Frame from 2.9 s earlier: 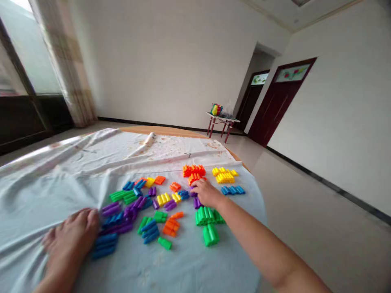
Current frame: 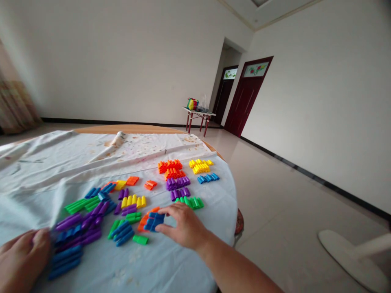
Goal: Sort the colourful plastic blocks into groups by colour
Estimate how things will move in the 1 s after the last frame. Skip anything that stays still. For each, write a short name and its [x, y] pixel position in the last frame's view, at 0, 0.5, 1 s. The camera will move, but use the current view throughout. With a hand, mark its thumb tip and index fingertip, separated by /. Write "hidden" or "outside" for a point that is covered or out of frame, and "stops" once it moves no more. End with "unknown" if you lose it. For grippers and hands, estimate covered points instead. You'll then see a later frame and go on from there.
blue plastic block: [155, 221] [213, 185] [213, 190]
right hand: [155, 230]/[156, 215] [214, 186]/[214, 184] [188, 194]/[185, 189]

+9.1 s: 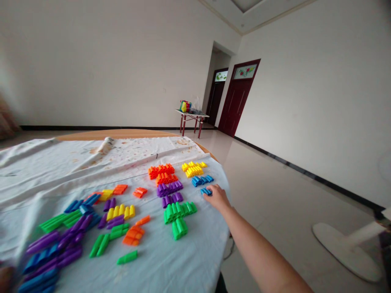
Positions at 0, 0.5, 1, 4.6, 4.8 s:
blue plastic block: [40, 257] [40, 257] [40, 257] [202, 194] [209, 193]
right hand: [206, 193]/[207, 189] [154, 217]/[150, 212] [97, 254]/[93, 237] [197, 192]/[193, 187] [144, 239]/[133, 239]

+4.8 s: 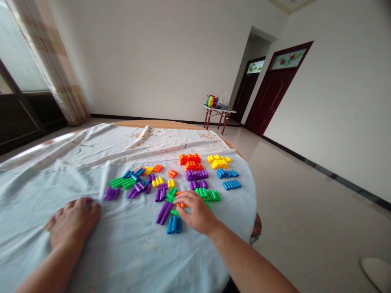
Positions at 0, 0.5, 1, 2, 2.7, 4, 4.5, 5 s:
purple plastic block: [166, 208] [161, 213] [155, 212] [157, 210] [154, 210] [199, 171] [200, 173] [200, 175]
purple plastic block: [162, 218] [156, 219] [144, 212] [145, 207] [140, 210] stops
left hand: [98, 201]/[93, 201] [97, 202]/[92, 202] [97, 201]/[92, 199] [143, 209]/[145, 201] [122, 204]/[125, 202] [120, 205]/[122, 204] [122, 205]/[123, 205] [124, 206]/[127, 205]
right hand: [180, 206]/[172, 204] [163, 215]/[158, 212] [148, 221]/[148, 208] [149, 219]/[152, 206] [154, 219]/[149, 206] [197, 173]/[197, 169] [196, 169]/[192, 169] [161, 218]/[157, 214]

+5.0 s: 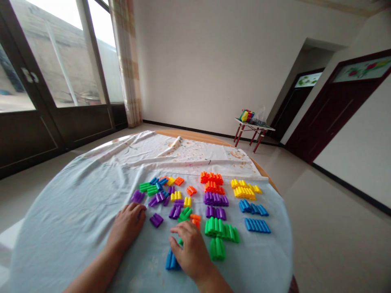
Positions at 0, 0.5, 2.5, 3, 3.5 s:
blue plastic block: [172, 260] [175, 256] hidden hidden [168, 250]
right hand: [171, 239]/[169, 233] [168, 243]/[165, 240] unknown

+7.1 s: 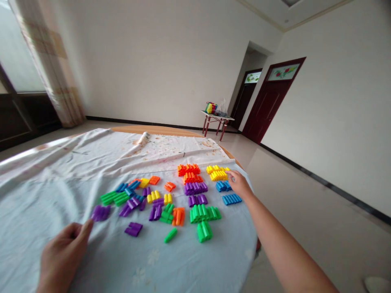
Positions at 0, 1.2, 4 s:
purple plastic block: [156, 212] [143, 229] [202, 195]
right hand: [229, 178]/[222, 172] [145, 237]/[140, 224] [206, 200]/[199, 191]

